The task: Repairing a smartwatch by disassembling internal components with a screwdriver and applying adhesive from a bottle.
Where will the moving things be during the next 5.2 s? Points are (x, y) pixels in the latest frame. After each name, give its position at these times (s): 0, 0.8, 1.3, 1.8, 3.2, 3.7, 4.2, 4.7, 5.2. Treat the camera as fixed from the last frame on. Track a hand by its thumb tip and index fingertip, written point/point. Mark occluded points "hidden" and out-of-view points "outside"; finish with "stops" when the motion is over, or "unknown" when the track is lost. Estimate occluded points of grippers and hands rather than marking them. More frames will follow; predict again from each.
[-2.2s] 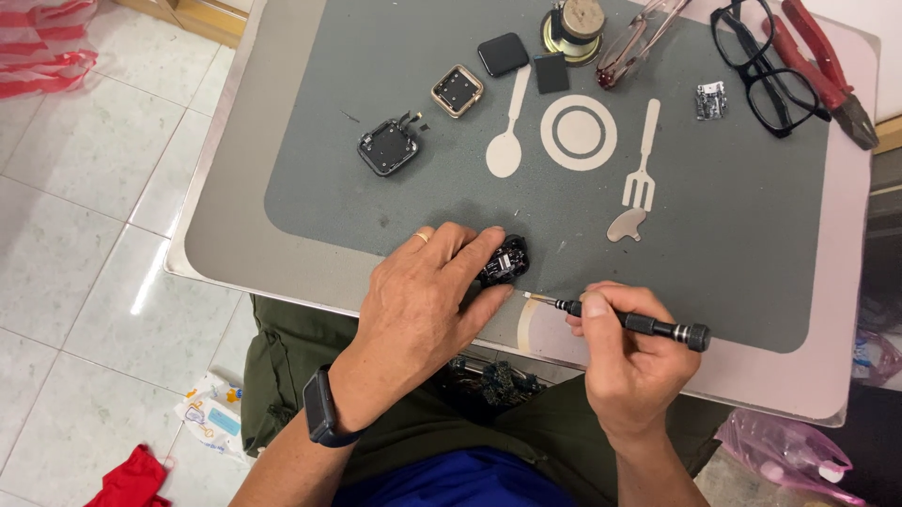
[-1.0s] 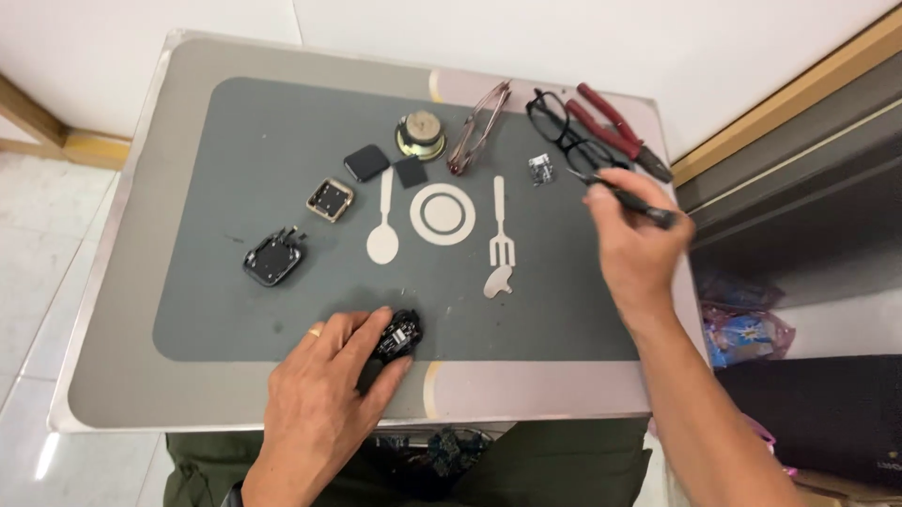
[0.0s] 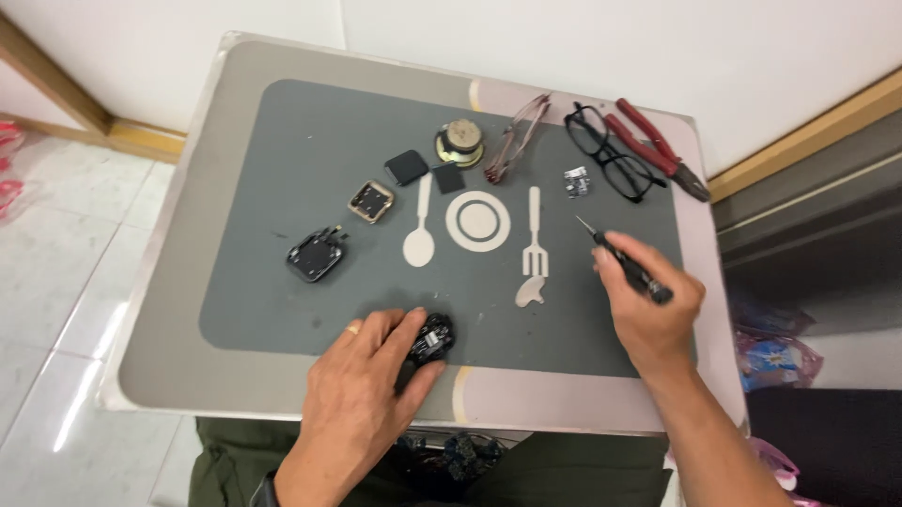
black precision screwdriver: (627, 263) (563, 365) (536, 376) (526, 383) (511, 400) (515, 389) (492, 414) (481, 416) (503, 398)
left hand: (436, 362)/(420, 315) (446, 378)/(427, 331) (439, 372)/(433, 325) stops
right hand: (600, 252)/(606, 235) (540, 357)/(537, 352) (510, 369)/(512, 365) (496, 373)/(505, 363) (485, 385)/(493, 375) (489, 375)/(493, 369) (469, 392)/(473, 391) (459, 391)/(463, 392) (479, 384)/(487, 378)

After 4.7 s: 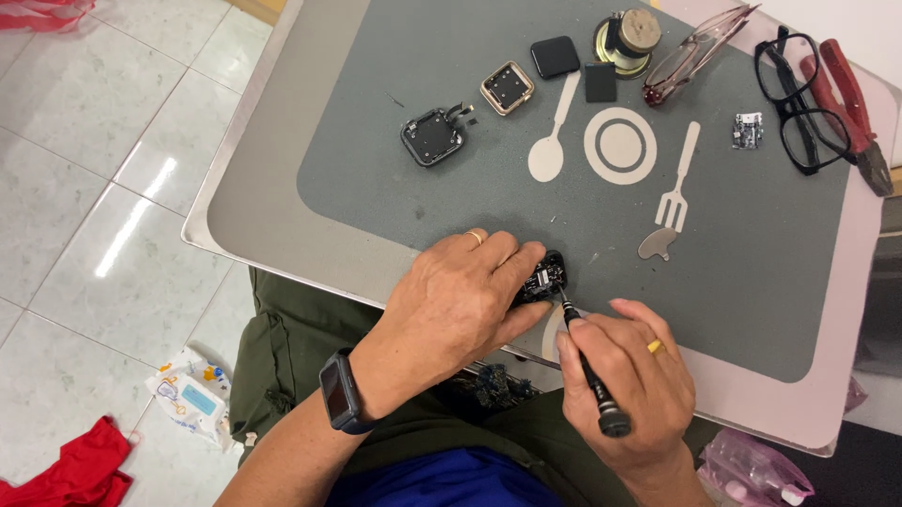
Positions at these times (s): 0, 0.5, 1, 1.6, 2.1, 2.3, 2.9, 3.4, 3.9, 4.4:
black precision screwdriver: (589, 366) (620, 355) (652, 304) (653, 327) (646, 319) (650, 306) (655, 291) (644, 323) (635, 331) (640, 316)
left hand: (543, 304)/(537, 256) (548, 304)/(532, 255) (548, 308)/(534, 250) (560, 300)/(515, 276) (558, 297)/(511, 280) (555, 301)/(513, 277) (555, 304)/(516, 271) (558, 300)/(520, 270) (548, 300)/(537, 255) (550, 301)/(544, 247)
right hand: (567, 333)/(572, 336) (594, 332)/(604, 328) (616, 288)/(614, 288) (624, 305)/(623, 303) (610, 295)/(618, 294) (618, 285)/(620, 283) (637, 274)/(625, 278) (614, 306)/(618, 296) (611, 308)/(609, 303) (617, 297)/(609, 295)

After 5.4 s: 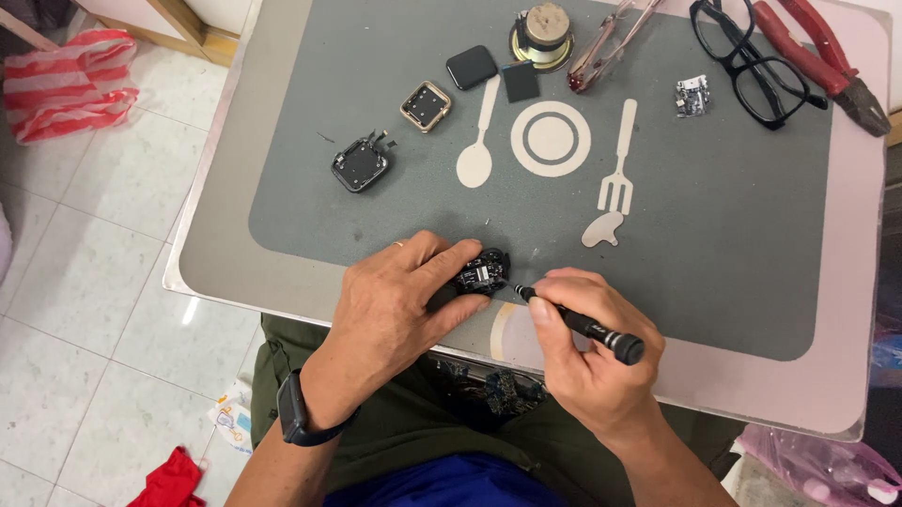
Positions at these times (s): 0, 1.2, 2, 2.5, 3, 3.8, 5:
black precision screwdriver: (571, 317) (552, 321) (558, 324) (725, 328) (718, 310) (678, 275) (575, 267)
left hand: (485, 296)/(474, 247) (476, 296)/(471, 245) (464, 297)/(471, 249) (462, 298)/(470, 240) (469, 300)/(469, 242) (468, 290)/(469, 244) (479, 296)/(467, 231)
right hand: (543, 300)/(545, 292) (514, 305)/(519, 298) (521, 311)/(524, 304) (686, 304)/(693, 292) (686, 300)/(707, 285) (657, 295)/(655, 264) (568, 316)/(602, 275)

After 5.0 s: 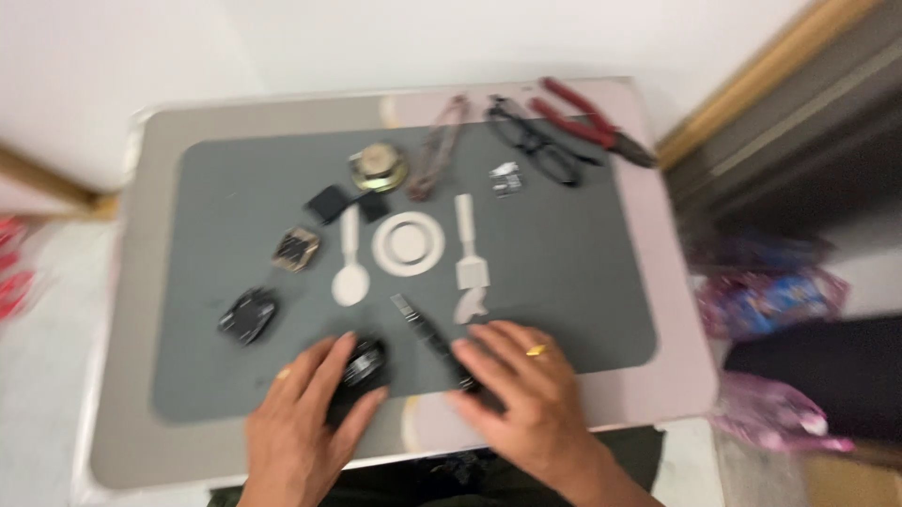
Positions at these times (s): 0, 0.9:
black precision screwdriver: (440, 346) (461, 308)
open black smartwatch body with circuitry: (361, 369) (383, 351)
left hand: (380, 392)/(350, 340) (392, 365)/(369, 319)
right hand: (448, 389)/(461, 347) (482, 325)/(475, 325)

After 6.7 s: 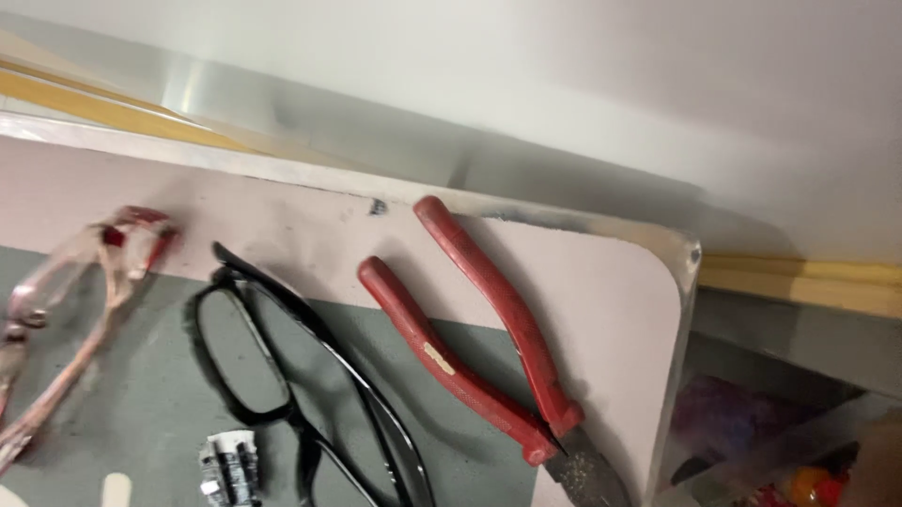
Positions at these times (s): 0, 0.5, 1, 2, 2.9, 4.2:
small white glue bottle: hidden hidden (853, 308) outside outside outside

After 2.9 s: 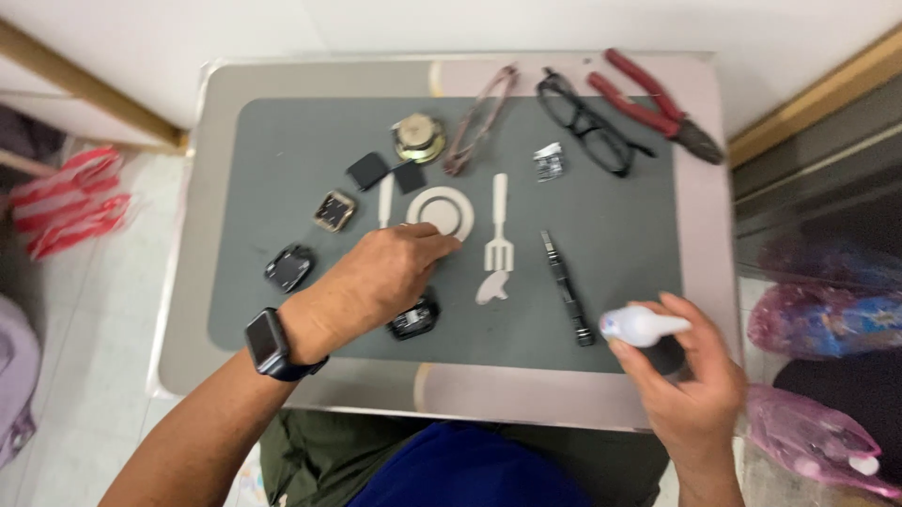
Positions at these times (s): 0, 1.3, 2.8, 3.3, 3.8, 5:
small white glue bottle: (641, 325) (507, 322) hidden hidden hidden (604, 377)
white conical bottle cap: (675, 325) (487, 286) (412, 252) stops
silver printed foil piece: (548, 161) (548, 161) (548, 161) (551, 166) (554, 170) (437, 341)
left hand: (418, 261)/(458, 250) (501, 289)/(491, 321) (429, 229)/(429, 207) (547, 146)/(552, 155) (541, 140)/(536, 155) (443, 354)/(442, 353)
right hand: (614, 341)/(663, 296) (488, 315)/(506, 312) unknown

